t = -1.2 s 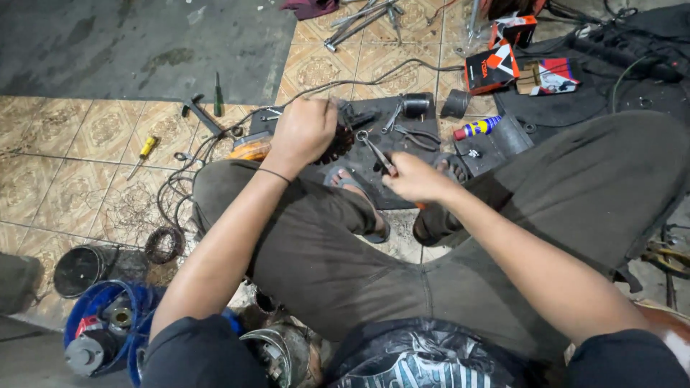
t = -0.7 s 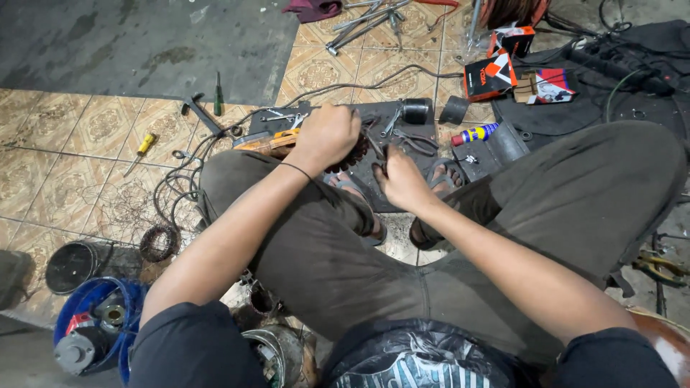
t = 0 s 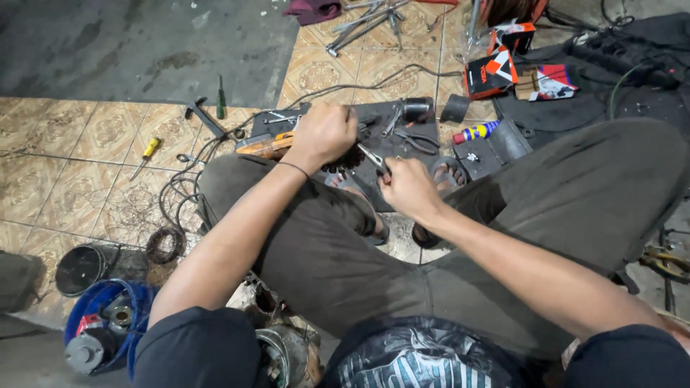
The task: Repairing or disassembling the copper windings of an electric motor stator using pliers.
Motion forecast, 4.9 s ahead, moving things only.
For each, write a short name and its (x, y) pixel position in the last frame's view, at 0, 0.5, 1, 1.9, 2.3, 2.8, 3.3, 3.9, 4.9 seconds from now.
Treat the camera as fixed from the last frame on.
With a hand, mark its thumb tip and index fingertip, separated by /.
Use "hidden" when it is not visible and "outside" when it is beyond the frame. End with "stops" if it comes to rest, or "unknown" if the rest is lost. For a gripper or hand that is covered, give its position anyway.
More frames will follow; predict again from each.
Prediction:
orange-handled long-nose pliers: (381, 165) (378, 170) (419, 120) (415, 121) (413, 143) (422, 157) (369, 167) (397, 186) (427, 99)
motor stator with copper windings: (343, 150) (335, 146) (350, 149) (339, 142) (331, 138) (333, 144) (341, 136) (329, 139) (344, 151)
left hand: (356, 115)/(339, 128) (348, 110)/(338, 118) (362, 115)/(349, 130) (347, 115)/(334, 125) (340, 103)/(328, 118) (339, 111)/(335, 119) (347, 98)/(341, 106) (330, 100)/(326, 113) (347, 113)/(334, 135)
right hand: (380, 182)/(389, 183) (379, 183)/(386, 187) (413, 131)/(422, 134) (407, 136)/(420, 138) (416, 169)/(424, 169) (438, 185)/(432, 178) (378, 185)/(383, 184) (408, 202)/(410, 199) (419, 109)/(425, 115)

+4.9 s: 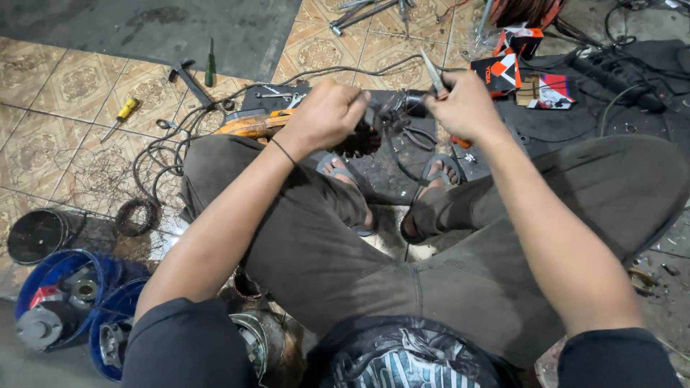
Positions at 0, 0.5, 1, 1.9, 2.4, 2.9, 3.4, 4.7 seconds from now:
orange-handled long-nose pliers: (441, 92) (430, 164) (397, 158) (390, 138) (399, 129) (391, 150) (384, 137) (413, 143)
left hand: (364, 96)/(345, 118) (356, 90)/(340, 109) (371, 117)/(353, 126) (357, 97)/(348, 118) (351, 82)/(348, 106) (362, 89)/(348, 106) (368, 100)/(352, 106) (380, 86)/(363, 100)
right hand: (431, 101)/(436, 108) (428, 180)/(436, 182) (388, 175)/(397, 178) (378, 161)/(394, 150) (399, 148)/(405, 141) (383, 166)/(381, 161) (375, 152)/(380, 147) (409, 156)/(416, 167)

